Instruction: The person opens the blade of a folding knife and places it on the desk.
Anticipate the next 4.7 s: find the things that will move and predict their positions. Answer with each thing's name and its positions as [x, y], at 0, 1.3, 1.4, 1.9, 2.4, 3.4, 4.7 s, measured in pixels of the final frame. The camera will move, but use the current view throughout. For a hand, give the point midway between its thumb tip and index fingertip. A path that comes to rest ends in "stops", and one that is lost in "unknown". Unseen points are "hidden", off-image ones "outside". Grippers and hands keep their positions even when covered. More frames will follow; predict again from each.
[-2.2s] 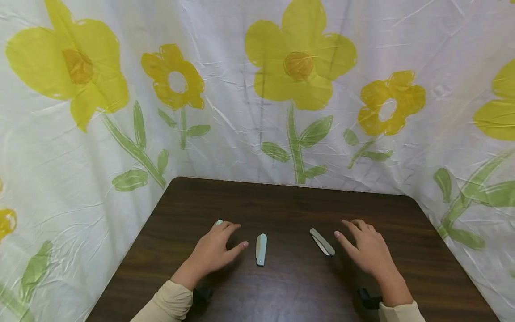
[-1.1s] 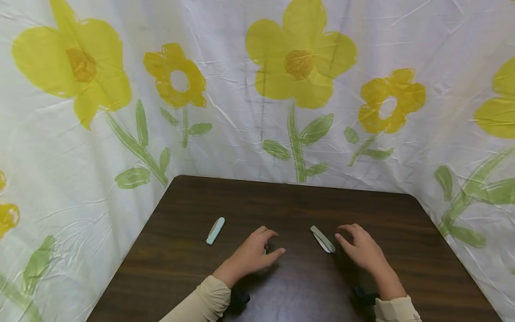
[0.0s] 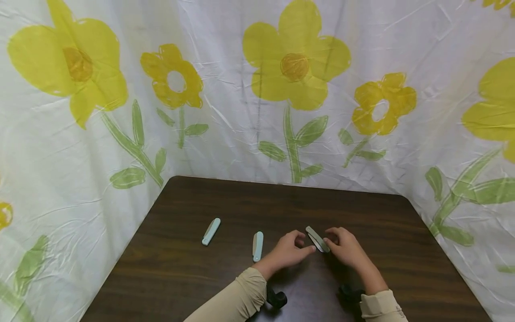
gray-green folding knife: [317, 239] [315, 235] [315, 236] [313, 229] [308, 226] [295, 222] [289, 242]
left hand: [307, 243] [306, 231] [306, 231] [306, 231] [303, 228] [286, 226] [273, 240]
right hand: [322, 237] [316, 240] [316, 240] [314, 233] [307, 227] [295, 226] [294, 243]

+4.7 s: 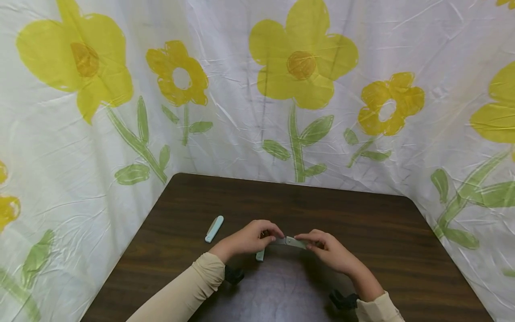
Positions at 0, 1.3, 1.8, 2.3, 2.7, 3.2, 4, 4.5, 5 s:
gray-green folding knife: [293, 241] [303, 239] stops
light blue folding knife: [261, 253] [261, 246] [262, 245] [274, 245] [285, 239] [284, 237] [288, 227] [292, 219] [292, 216]
left hand: [276, 239] [260, 238] [265, 241] [277, 240] [284, 231] [282, 229] [281, 220] [273, 207] [268, 202]
right hand: [297, 243] [309, 240] [311, 241] [299, 236] [285, 231] [284, 229] [289, 220] [299, 210] [306, 205]

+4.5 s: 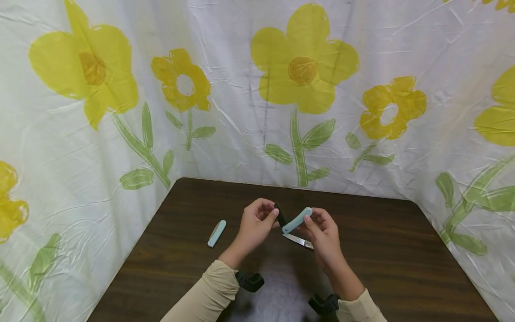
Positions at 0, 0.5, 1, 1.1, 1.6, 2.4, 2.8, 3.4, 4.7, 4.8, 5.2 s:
light blue folding knife: [294, 223] [293, 220] [292, 222] [290, 222] [289, 217] [291, 206] [294, 215] [299, 247] [302, 256] [302, 255] [294, 254]
left hand: [274, 210] [270, 206] [272, 208] [273, 207] [268, 202] [263, 197] [266, 209] [274, 240] [265, 242] [258, 238] [231, 227]
right hand: [301, 214] [308, 208] [303, 215] [303, 215] [303, 209] [312, 204] [311, 215] [314, 255] [315, 265] [314, 263] [308, 256]

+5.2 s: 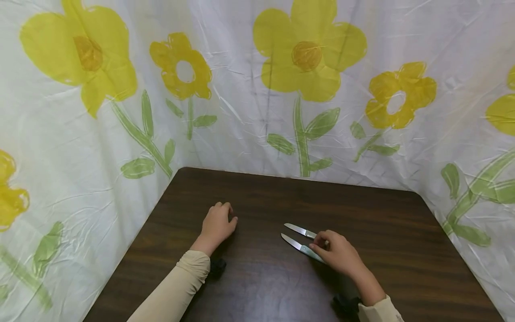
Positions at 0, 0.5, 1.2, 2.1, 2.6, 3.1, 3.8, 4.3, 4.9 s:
light blue folding knife: [221, 219] [225, 213] [224, 214] [267, 225] [272, 226] [273, 227] [273, 225] [274, 224] [276, 216]
left hand: [233, 217] [223, 216] [223, 217] [265, 213] [272, 215] [272, 215] [275, 213] [275, 211] [265, 200]
right hand: [309, 247] [299, 245] [289, 241] [275, 216] [275, 218] [278, 218] [278, 216] [281, 215] [297, 205]

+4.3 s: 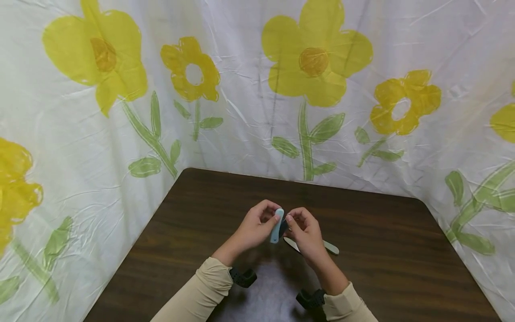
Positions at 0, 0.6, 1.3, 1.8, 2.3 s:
light blue folding knife: [277, 226] [280, 219] [280, 208] [276, 204] [271, 209]
left hand: [278, 214] [268, 203] [259, 195] [253, 192] [251, 192]
right hand: [284, 218] [300, 208] [306, 206] [301, 212] [289, 227]

